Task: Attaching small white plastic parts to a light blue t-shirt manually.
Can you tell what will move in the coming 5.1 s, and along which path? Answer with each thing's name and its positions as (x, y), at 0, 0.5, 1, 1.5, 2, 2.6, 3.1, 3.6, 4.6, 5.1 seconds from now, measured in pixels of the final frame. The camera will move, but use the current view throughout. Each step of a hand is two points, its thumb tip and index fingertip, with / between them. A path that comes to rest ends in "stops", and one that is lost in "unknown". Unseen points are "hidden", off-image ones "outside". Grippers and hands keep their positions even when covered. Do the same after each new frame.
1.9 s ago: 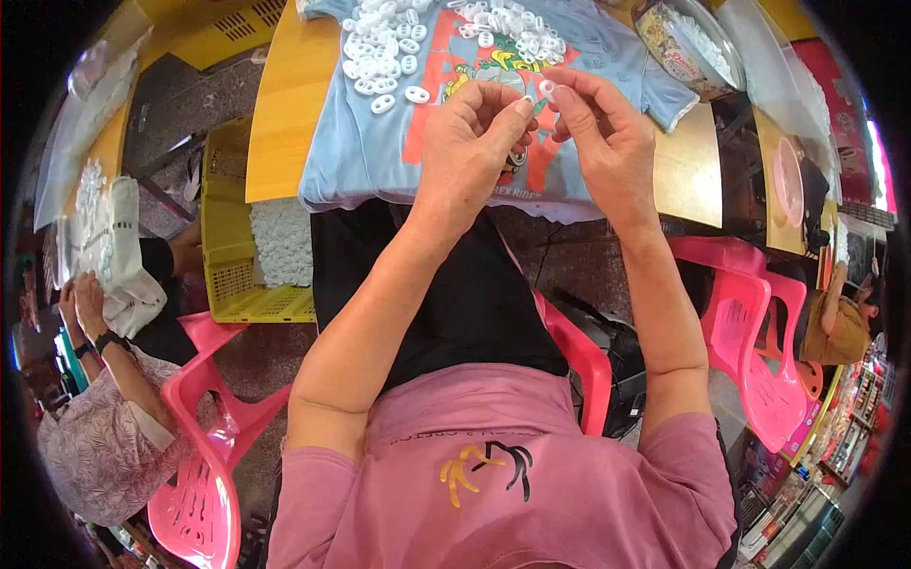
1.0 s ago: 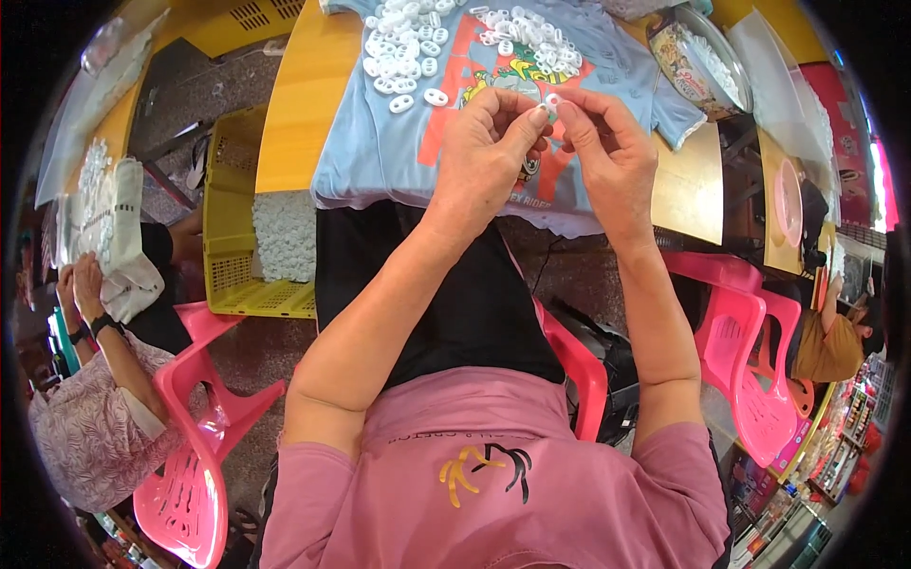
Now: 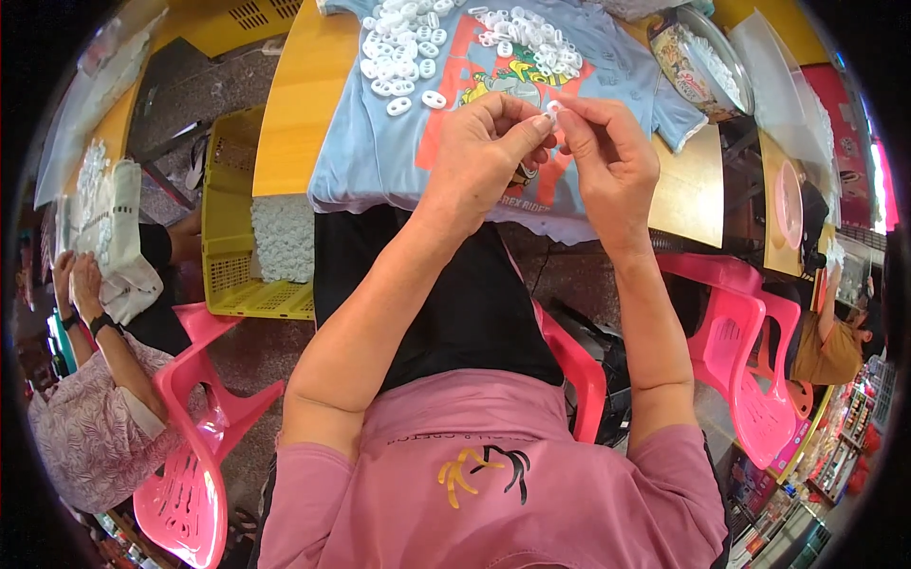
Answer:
white oval plastic shell: (555, 108) (551, 110) (552, 105) (558, 104) (546, 110) (574, 103) (545, 179) (496, 272) (286, 241) hidden
left hand: (547, 115)/(542, 126) (544, 121)/(539, 124) (542, 114)/(537, 119) (540, 116)/(538, 121) (540, 117)/(537, 120) (550, 100)/(556, 100) (544, 188)/(592, 170) (515, 317)/(553, 267) (272, 236)/(300, 220) (252, 239)/(244, 218)
right hand: (567, 116)/(563, 98) (561, 120)/(558, 106) (562, 114)/(562, 103) (572, 109)/(563, 96) (561, 121)/(557, 102) (593, 111)/(585, 87) (578, 193)/(581, 107) (526, 282)/(536, 140) (485, 138)/(473, 120) (501, 38)/(498, 26)

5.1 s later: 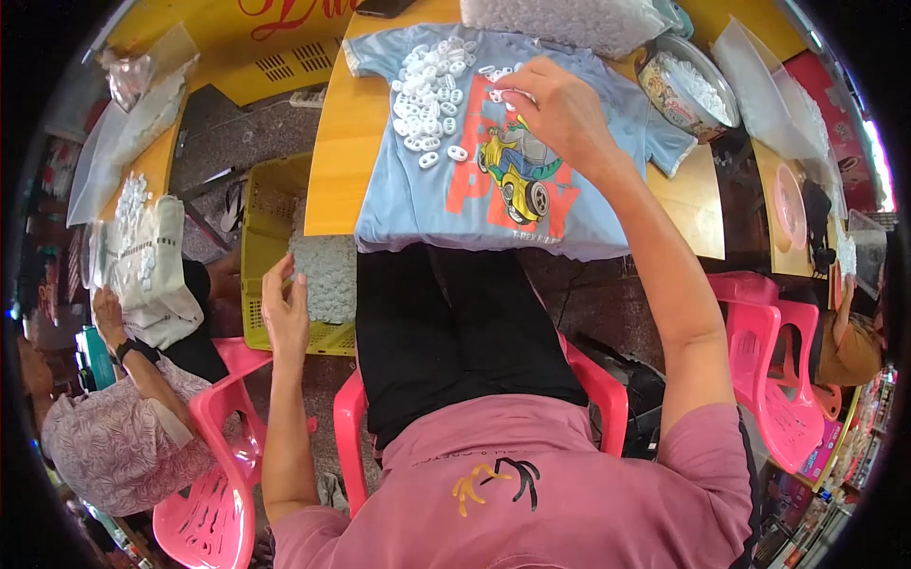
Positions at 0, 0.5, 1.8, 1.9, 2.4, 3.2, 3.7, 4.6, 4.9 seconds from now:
small white plastic insert: (497, 95) (508, 88) (533, 152) (537, 153) (537, 145) (525, 143) (531, 148) hidden hidden
left hand: (297, 275)/(290, 256) (355, 286)/(357, 262) (530, 163)/(531, 144) (533, 163)/(536, 144) (535, 148)/(535, 142) (526, 150)/(524, 138) (531, 156)/(531, 142) (504, 106)/(502, 102) (498, 101)/(496, 97)
right hand: (511, 93)/(507, 82) (498, 97)/(496, 87) (549, 155)/(536, 147) (551, 156)/(539, 148) (550, 160)/(544, 150) (592, 147)/(579, 142) (605, 103)/(609, 96) stops

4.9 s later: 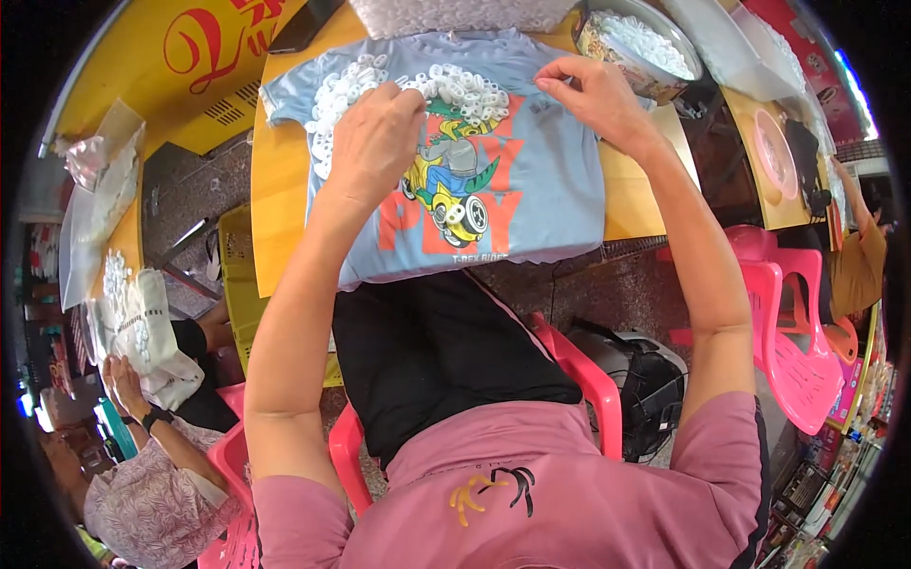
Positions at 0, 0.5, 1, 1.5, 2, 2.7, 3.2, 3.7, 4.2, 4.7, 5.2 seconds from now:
small white plastic insert: hidden hidden (427, 138) (497, 206) (505, 219) (465, 177) (500, 190) (507, 200) (507, 198) (506, 195) (505, 203)
left hand: (417, 114)/(415, 109) (417, 112)/(412, 111) (426, 143)/(425, 137) (494, 207)/(494, 200) (503, 221)/(502, 215) (459, 182)/(461, 174) (491, 195)/(494, 194) (503, 204)/(501, 206) (506, 203)/(505, 203) (509, 200)/(504, 198) (502, 206)/(501, 207)
right hand: (543, 83)/(547, 79) (522, 82)/(523, 80) (519, 83)/(524, 80) (548, 86)/(541, 74) (561, 103)/(545, 94) (565, 119)/(555, 112) (538, 168)/(528, 168) (531, 184)/(515, 191) (530, 185)/(519, 191) (521, 188)/(518, 196) (533, 202)/(534, 188)

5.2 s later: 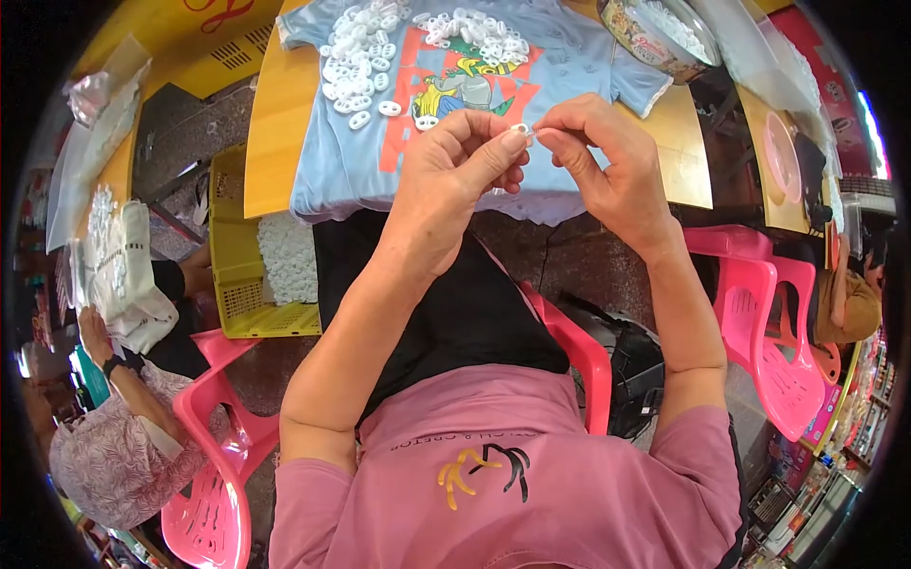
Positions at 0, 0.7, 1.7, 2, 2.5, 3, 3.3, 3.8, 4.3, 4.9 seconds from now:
small white plastic insert: (521, 131) (551, 146) (495, 136) (444, 150) (419, 161) (444, 142) (461, 140) (481, 143) stops
white oval plastic shell: (426, 122) (426, 122) (426, 122) (426, 122) (432, 124) (477, 113) (492, 129) (507, 129) (489, 142) (494, 143)
left hand: (518, 132)/(516, 136) (559, 155)/(549, 154) (503, 141)/(498, 144) (439, 155)/(440, 156) (413, 166)/(415, 167) (440, 144)/(443, 145) (455, 141)/(462, 139) (478, 148)/(473, 149) (478, 148)/(471, 152) (486, 152)/(485, 156)
right hand: (550, 134)/(552, 121) (569, 154)/(570, 155) (515, 135)/(520, 137) (494, 79)/(496, 74) (445, 129)/(436, 111) (492, 113)/(474, 101) (506, 135)/(499, 125) (525, 135)/(518, 119) (509, 147)/(507, 130) (511, 154)/(504, 127)

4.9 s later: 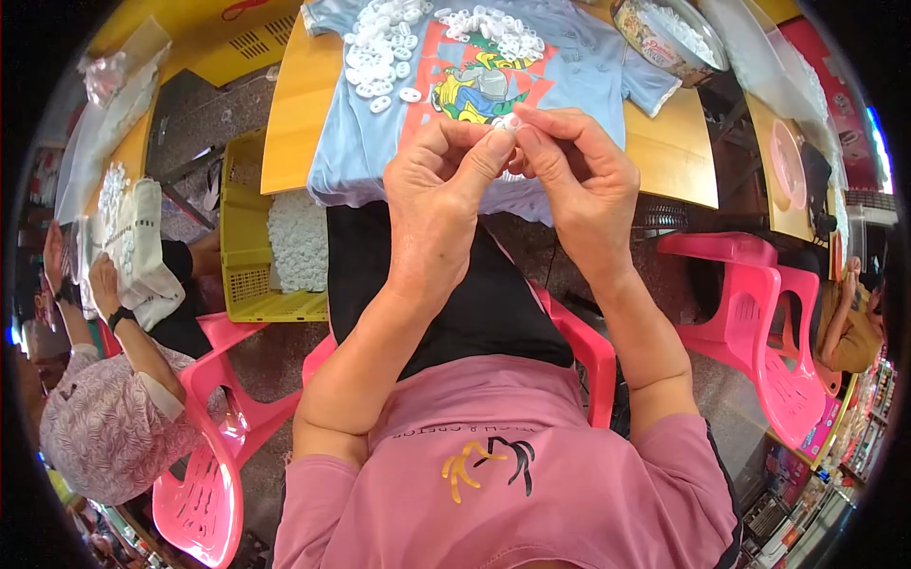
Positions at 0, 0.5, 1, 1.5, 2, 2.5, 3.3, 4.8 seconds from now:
white oval plastic shell: (511, 122) (505, 144) (480, 152) (448, 132) (259, 222) hidden hidden hidden
small white plastic insert: hidden hidden hidden hidden (461, 35) (458, 31) (515, 121) (539, 120)
left hand: (503, 133)/(501, 138) (465, 136)/(509, 120) (465, 153)/(522, 158) (437, 144)/(475, 122) (267, 236)/(256, 214) (328, 227)/(332, 210) (503, 128)/(508, 109) (535, 130)/(532, 123)
right hand: (526, 136)/(520, 111) (527, 137)/(521, 79) (502, 163)/(501, 92) (474, 141)/(470, 79) (479, 39)/(481, 34) (472, 35)/(476, 31) (530, 118)/(511, 134) (527, 62)/(525, 54)

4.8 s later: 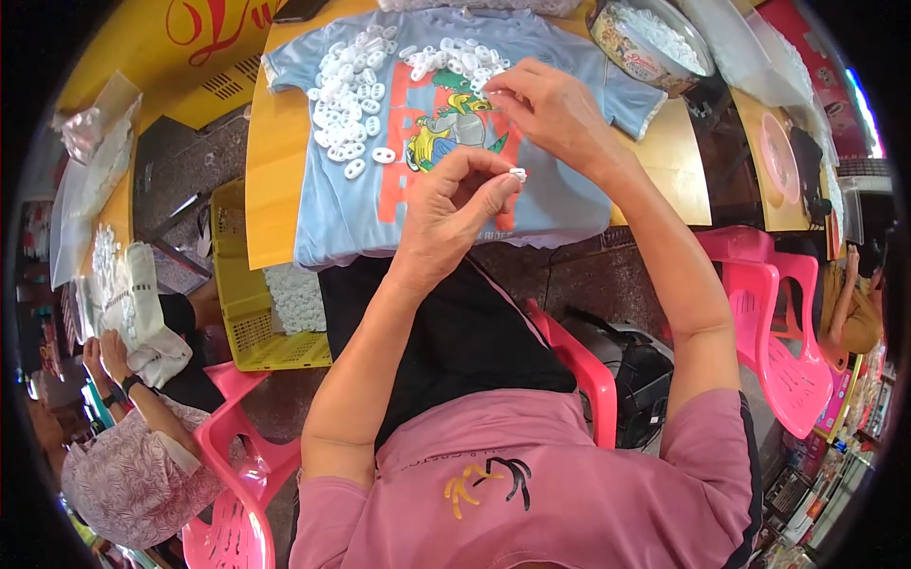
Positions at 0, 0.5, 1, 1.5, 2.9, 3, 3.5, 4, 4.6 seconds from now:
small white plastic insert: (518, 174) (520, 174) (520, 173) (519, 172) (515, 168) (514, 170) (502, 158) (498, 152) (493, 143)
small white plastic insert: hidden (496, 89) (480, 113) stops
left hand: (516, 184)/(512, 174) (518, 179)/(512, 174) (517, 179)/(510, 174) (514, 177)/(510, 174) (510, 175)/(507, 170) (510, 175)/(506, 171) (496, 165)/(493, 158) (491, 156)/(489, 156) (486, 149)/(486, 147)
right hand: (501, 98)/(499, 89) (518, 85)/(508, 74) (512, 117)/(513, 105) (541, 111)/(536, 101) (535, 106)/(526, 98) (536, 110)/(524, 98) (606, 84)/(598, 69) (571, 100)/(570, 92) (576, 91)/(569, 81)

